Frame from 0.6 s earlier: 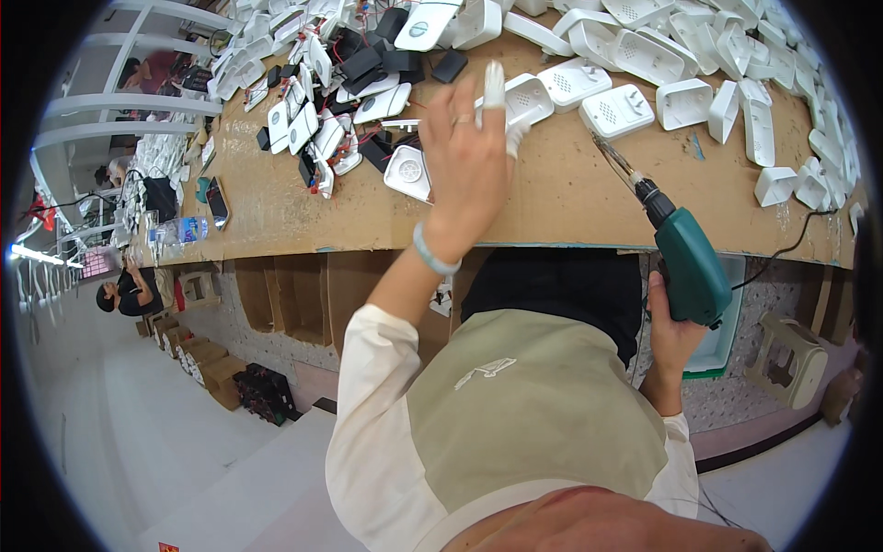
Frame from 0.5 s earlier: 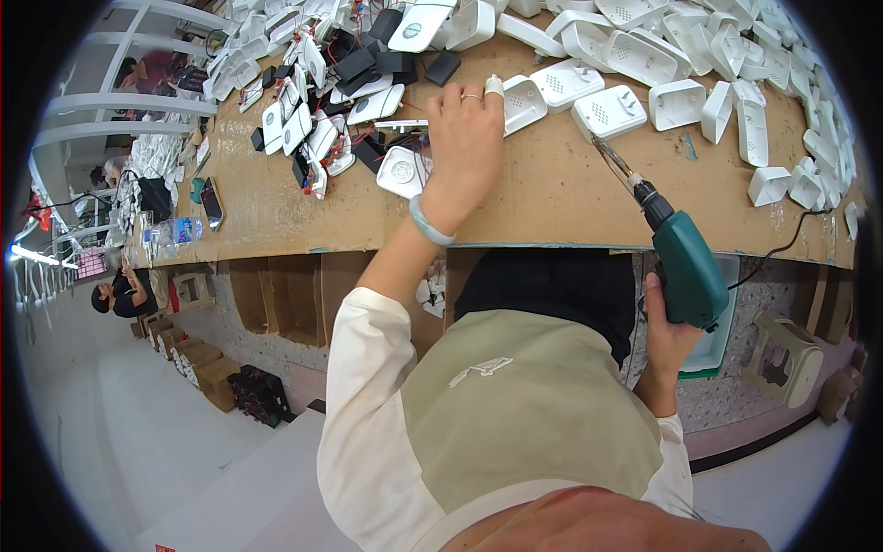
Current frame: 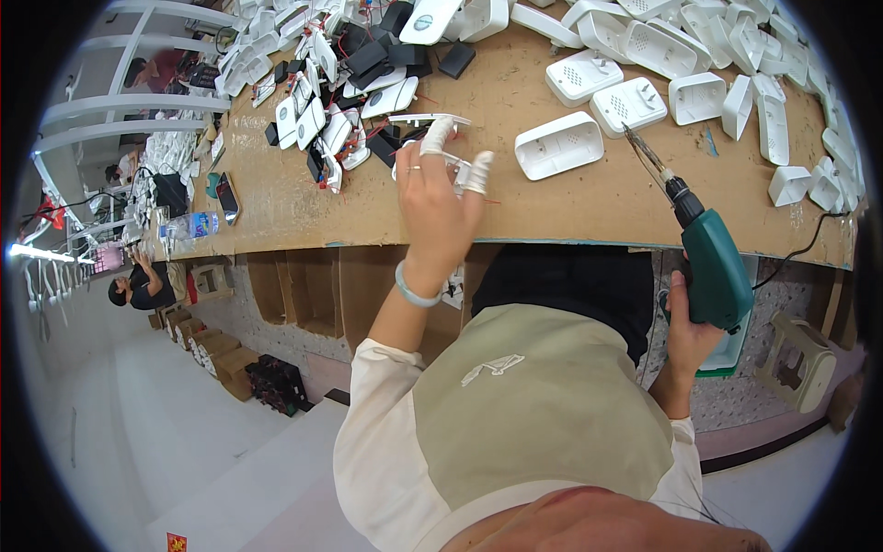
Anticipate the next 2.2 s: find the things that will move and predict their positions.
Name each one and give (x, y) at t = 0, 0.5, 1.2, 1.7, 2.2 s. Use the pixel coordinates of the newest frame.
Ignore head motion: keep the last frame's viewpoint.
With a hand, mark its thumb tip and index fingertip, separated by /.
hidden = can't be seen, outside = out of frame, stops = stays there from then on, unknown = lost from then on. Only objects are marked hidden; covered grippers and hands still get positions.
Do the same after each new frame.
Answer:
green soldering gun: (713, 262) (696, 268) (640, 250) (625, 242) (621, 243)
white square cover with wired circuit board: (430, 168) (416, 166) (452, 199) stops
white faceplate with wired circuit board: (425, 120) (425, 120) (449, 144) stops
left hand: (488, 159)/(452, 123) (479, 161)/(472, 144) (527, 179)/(523, 164) (528, 173)/(522, 159) (531, 174)/(523, 158)
right hand: (675, 272)/(691, 256) (665, 280)/(680, 266) (632, 270)/(640, 249) (622, 267)/(629, 239) (619, 269)/(629, 245)

